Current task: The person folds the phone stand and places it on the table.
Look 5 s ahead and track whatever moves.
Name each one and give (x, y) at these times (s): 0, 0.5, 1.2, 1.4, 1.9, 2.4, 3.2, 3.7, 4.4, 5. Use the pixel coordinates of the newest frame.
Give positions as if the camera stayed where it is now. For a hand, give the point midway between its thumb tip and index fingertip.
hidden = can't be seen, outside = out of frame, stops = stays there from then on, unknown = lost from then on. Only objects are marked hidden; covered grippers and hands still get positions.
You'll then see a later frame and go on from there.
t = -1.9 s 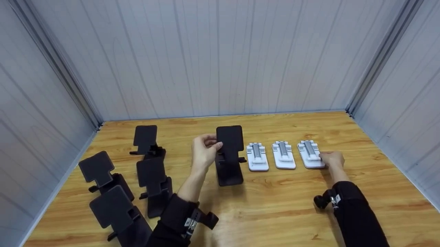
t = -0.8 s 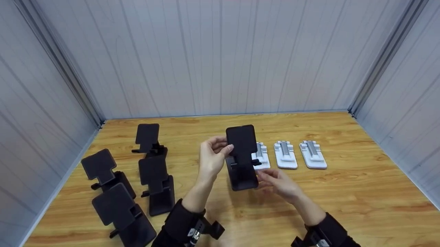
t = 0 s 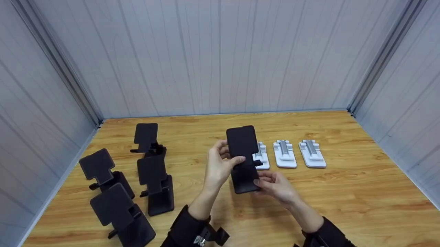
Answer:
black folding phone stand: (243, 159) (242, 161) (241, 164) (242, 164) (242, 165) (245, 167) (253, 163) (253, 164) (260, 165) (256, 167)
left hand: (238, 150) (236, 154) (231, 148) (232, 147) (232, 135) (236, 141) (249, 166) (247, 171) (249, 167) (246, 173)
right hand: (249, 178) (250, 181) (248, 182) (248, 182) (249, 182) (250, 181) (259, 172) (261, 166) (268, 164) (262, 166)

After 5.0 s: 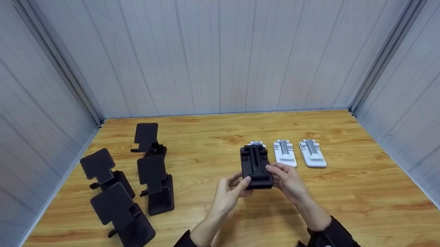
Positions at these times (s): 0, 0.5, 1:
black folding phone stand: (256, 167) (251, 172) (295, 157)
left hand: (245, 173) (238, 180) (153, 174)
right hand: (261, 166) (257, 170) (297, 157)

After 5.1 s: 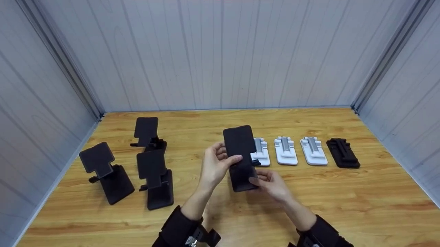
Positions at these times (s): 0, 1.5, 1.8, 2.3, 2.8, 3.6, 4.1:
black folding phone stand: (241, 158) (241, 162) (240, 163) (245, 165) (249, 166) (251, 170) (254, 167)
left hand: (236, 150) (230, 140) (231, 133) (235, 142) (240, 157) (244, 173) (239, 166)
right hand: (246, 176) (245, 178) (244, 178) (248, 176) (251, 173) (255, 164) (260, 164)

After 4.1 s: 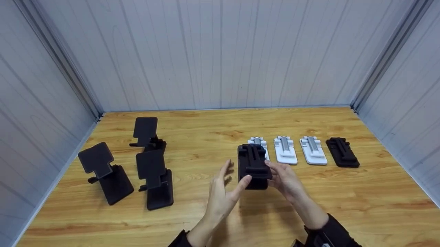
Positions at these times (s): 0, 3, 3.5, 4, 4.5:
black folding phone stand: (254, 167) hidden (369, 196) stops
black folding phone stand: (155, 179) (162, 178) (191, 160) (224, 152) (241, 157)
left hand: (239, 166) (149, 162) (177, 144) (212, 135) (229, 142)

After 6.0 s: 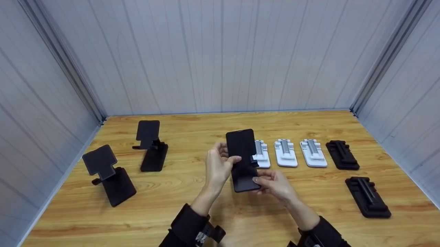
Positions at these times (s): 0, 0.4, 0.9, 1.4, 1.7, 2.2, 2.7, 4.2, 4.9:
black folding phone stand: (243, 161) (241, 162) (241, 162) (242, 164) (243, 165) (245, 168) (249, 168) (256, 170) (256, 169)
left hand: (234, 152) (231, 148) (230, 145) (233, 135) (234, 138) (237, 146) (242, 158) (252, 172) (243, 171)
right hand: (250, 178) (247, 180) (247, 180) (247, 180) (248, 180) (250, 179) (252, 175) (260, 166) (261, 164)

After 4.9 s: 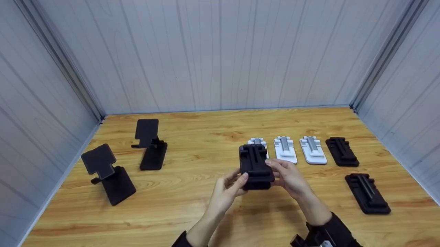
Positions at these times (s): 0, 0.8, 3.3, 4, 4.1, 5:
black folding phone stand: (256, 167) (264, 172) (332, 191) stops
black folding phone stand: (108, 174) (108, 174) (144, 162) (217, 168) (223, 169) (237, 170)
left hand: (243, 169) (232, 174) (133, 153) (208, 159) (214, 160) (229, 162)
right hand: (260, 162) (271, 167) (320, 168) (247, 178) (244, 179) (242, 184)

